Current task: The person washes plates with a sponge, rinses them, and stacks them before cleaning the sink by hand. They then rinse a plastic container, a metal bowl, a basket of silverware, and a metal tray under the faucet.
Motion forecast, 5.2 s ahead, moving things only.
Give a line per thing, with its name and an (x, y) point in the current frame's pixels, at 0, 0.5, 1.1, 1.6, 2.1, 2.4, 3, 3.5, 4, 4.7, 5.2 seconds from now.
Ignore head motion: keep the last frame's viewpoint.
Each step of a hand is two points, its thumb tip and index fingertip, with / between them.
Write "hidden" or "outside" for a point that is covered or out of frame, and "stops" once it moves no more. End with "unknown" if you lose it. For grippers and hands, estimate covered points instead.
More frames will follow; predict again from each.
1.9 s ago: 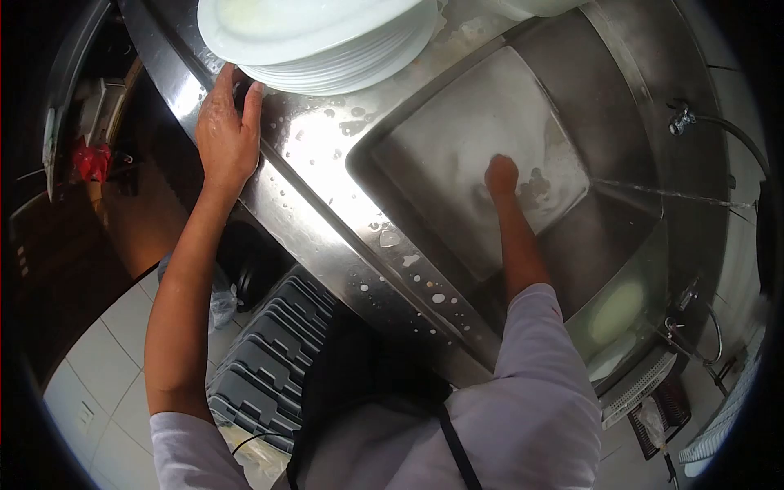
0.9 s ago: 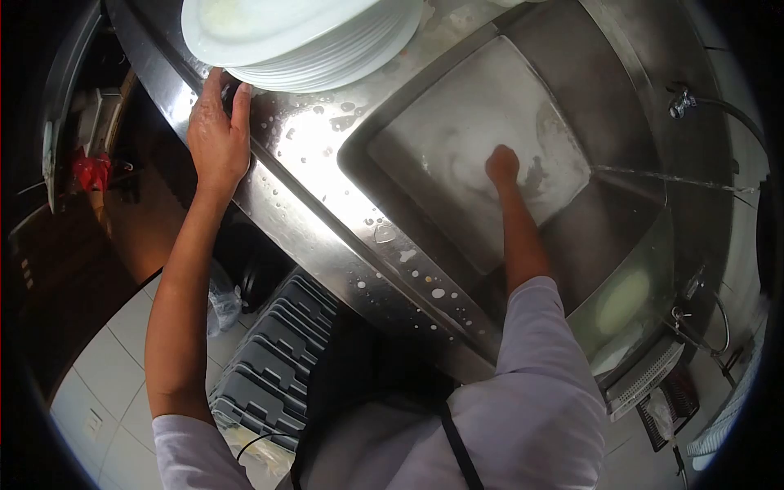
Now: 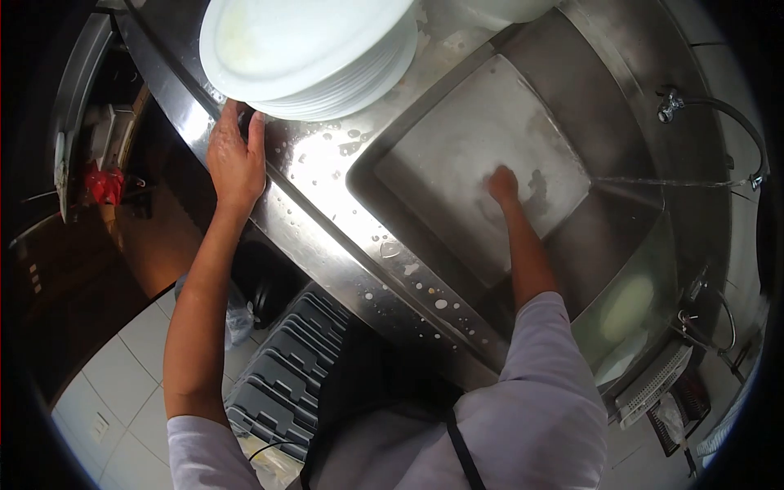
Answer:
stack of wide white plates: (306, 44) (306, 44) (306, 44) (306, 44) (321, 1) outside (277, 11) (596, 335) (603, 320) (558, 288) (578, 287)
left hand: (258, 113)/(242, 93) (254, 116)/(235, 95) (255, 118)/(239, 92) (284, 158)/(252, 126) (226, 19)/(220, 13) (228, 31)/(223, 17) (166, 54)/(211, 23) (587, 404)/(613, 348) (612, 316)/(612, 291) (381, 352)/(377, 330) (312, 351)/(305, 329)
right hand: (489, 174)/(495, 176) (410, 92)/(417, 80) (572, 317)/(580, 301) (596, 319)/(597, 313) (479, 146)/(470, 119) outside (311, 28)/(413, 3) (620, 383)/(610, 340) (602, 348)/(601, 334) (580, 309)/(578, 303) (603, 305)/(607, 300)

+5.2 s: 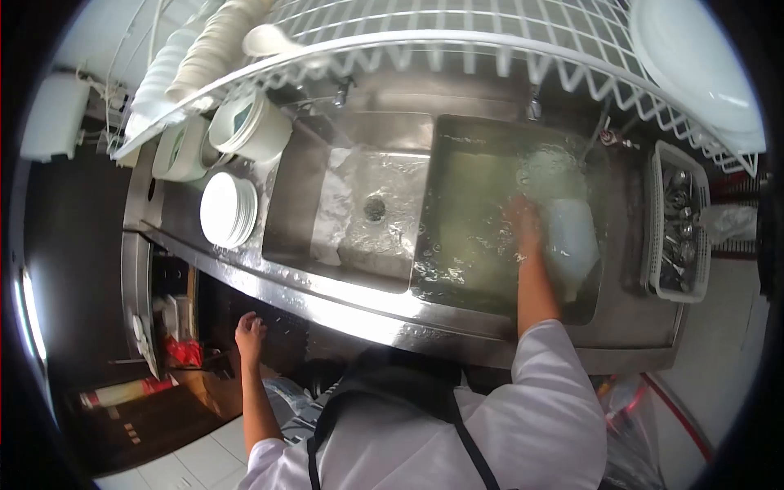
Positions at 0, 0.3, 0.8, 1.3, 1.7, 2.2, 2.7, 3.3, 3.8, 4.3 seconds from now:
stack of small white plates: (228, 209) (228, 209) (229, 208) (217, 217) (243, 201) (481, 219) (536, 196) (541, 187) (549, 188) (553, 181)
left hand: (256, 321)/(255, 314) (239, 284)/(235, 280) (205, 215)/(217, 214) (207, 232)/(220, 223) (226, 205)/(249, 190) (455, 189)/(457, 174) (502, 209)/(498, 199) (340, 242)/(342, 235) (299, 275)/(300, 268) (373, 246)/(373, 238)
right hand: (518, 219)/(522, 212) (490, 174)/(491, 172) (238, 206)/(257, 200) (221, 208)/(239, 184) (237, 221)/(248, 170) (513, 243)/(507, 232) (545, 226)/(542, 222) (523, 220)/(532, 218) (550, 223)/(556, 221) (440, 182)/(452, 175)

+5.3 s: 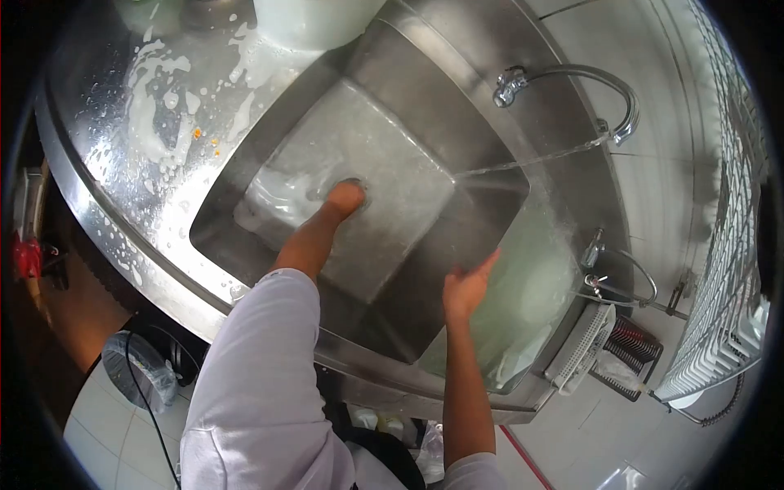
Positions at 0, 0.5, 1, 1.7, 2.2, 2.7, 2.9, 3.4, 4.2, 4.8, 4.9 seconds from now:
cut plastic jug scoop: (519, 355) (519, 355) (519, 355) (519, 355) (519, 355) (519, 355) (519, 355) (519, 355) (519, 355) (508, 344) (509, 342)
right hand: (458, 266)/(501, 252) (458, 265)/(500, 253) (457, 264)/(501, 252) (457, 267)/(503, 255) (463, 261)/(504, 246) (458, 260)/(501, 244) (462, 259)/(498, 245) (463, 269)/(506, 253) (504, 359)/(505, 360) (511, 348)/(498, 347) (513, 350)/(501, 352)

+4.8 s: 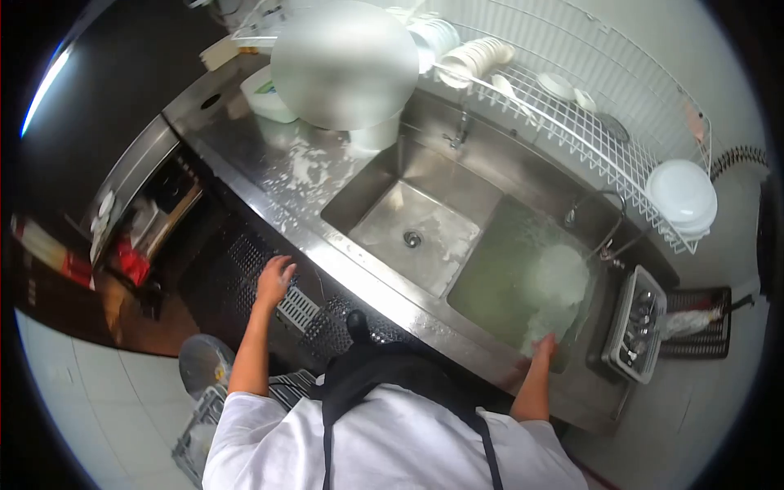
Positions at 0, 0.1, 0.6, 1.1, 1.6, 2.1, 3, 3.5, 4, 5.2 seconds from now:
cut plastic jug scoop: (546, 328) (544, 322) (495, 265) (324, 205) (500, 242) (509, 283) (347, 160) (288, 169) (486, 247) (451, 293)
left hand: (293, 267)/(289, 258) (307, 271)/(299, 256) (359, 250)/(347, 232) (313, 199)/(302, 185) (295, 191)/(286, 182) (380, 259)/(375, 251) (353, 166)/(349, 164) (296, 185)/(295, 178) (303, 208)/(295, 197) (406, 282)/(394, 264)
right hand: (550, 330)/(540, 335) (551, 329)/(541, 334) (508, 290)/(504, 299) (344, 212)/(360, 220) (479, 264)/(492, 276) (500, 299)/(500, 310) (365, 181)/(371, 190) (298, 192)/(308, 192) (462, 274)/(475, 278) (474, 307)/(484, 315)

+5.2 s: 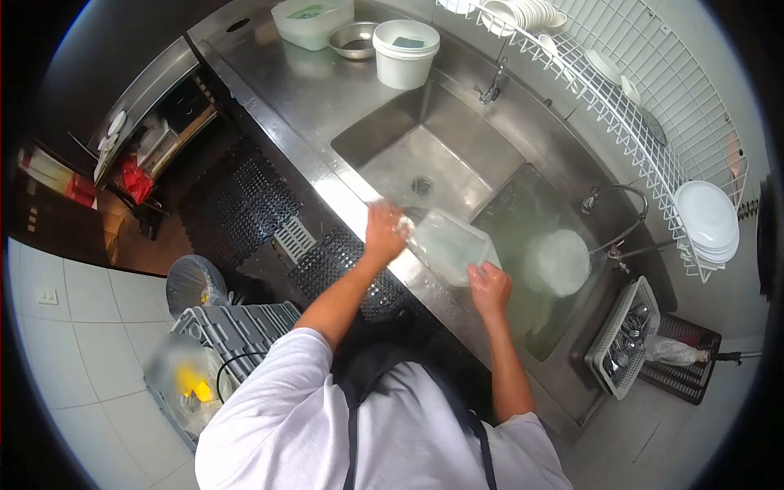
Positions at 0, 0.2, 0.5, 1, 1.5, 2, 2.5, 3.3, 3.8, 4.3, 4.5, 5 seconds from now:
cut plastic jug scoop: (452, 246) (438, 226) (485, 246) (459, 276) (511, 245) (501, 255) (529, 170) (498, 159) (507, 168) (494, 231) (496, 231) (470, 184)
metal bowl: (355, 40) (355, 40) (355, 40) (355, 40) (355, 40) (355, 40) (355, 40) (355, 40) (357, 37) (334, 82) (372, 101) (423, 149)
left hand: (406, 226)/(397, 205) (358, 185)/(349, 168) (378, 211)/(364, 188) (432, 246)/(428, 225) (289, 211)/(276, 197) (185, 265)/(176, 268) (195, 275)/(191, 278) (264, 151)/(262, 144) (350, 47)/(352, 61) (307, 91)/(304, 88) (340, 100)/(339, 89) (443, 135)/(448, 131)
right hand: (473, 268)/(481, 278) (464, 257)/(461, 265) (505, 291)/(498, 291) (471, 301)/(486, 316) (484, 267)/(493, 272) (507, 269)/(501, 277) (545, 179)/(538, 194) (513, 160)/(512, 180) (498, 192)/(494, 208) (491, 251)/(487, 261) (505, 250)/(497, 257) (488, 213)/(482, 223)

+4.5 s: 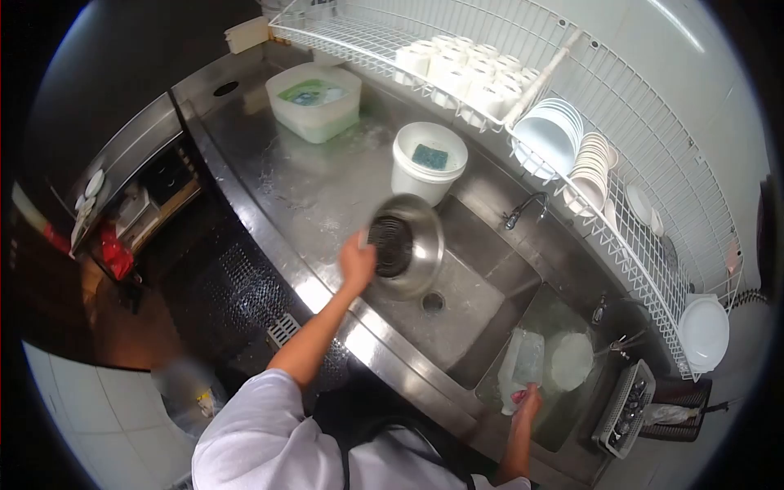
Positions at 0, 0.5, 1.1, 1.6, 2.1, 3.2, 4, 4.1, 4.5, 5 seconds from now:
cut plastic jug scoop: (522, 366) (509, 341) (408, 308) (558, 388) (525, 377) (395, 178) (522, 378) (514, 374) (515, 377) (439, 329)
metal bowl: (403, 246) (453, 294) (416, 197) (212, 342) (222, 379) (194, 359) (212, 335) (214, 336) (209, 355) (213, 331)
left hand: (369, 246)/(365, 230) (477, 282)/(482, 277) (383, 213)/(410, 179) (191, 359)/(173, 341) (205, 393)/(196, 391) (187, 381)/(178, 377) (208, 364)/(205, 362) (210, 367)/(205, 365) (211, 385)/(203, 383) (212, 364)/(204, 361)
right hand: (530, 383)/(523, 390) (525, 368)/(518, 376) (401, 315)/(421, 319) (520, 399)/(527, 402) (533, 394)/(529, 400) (412, 181)/(413, 199) (491, 396)/(494, 405) (491, 393)/(492, 402) (525, 393)/(517, 400) (461, 343)/(465, 359)

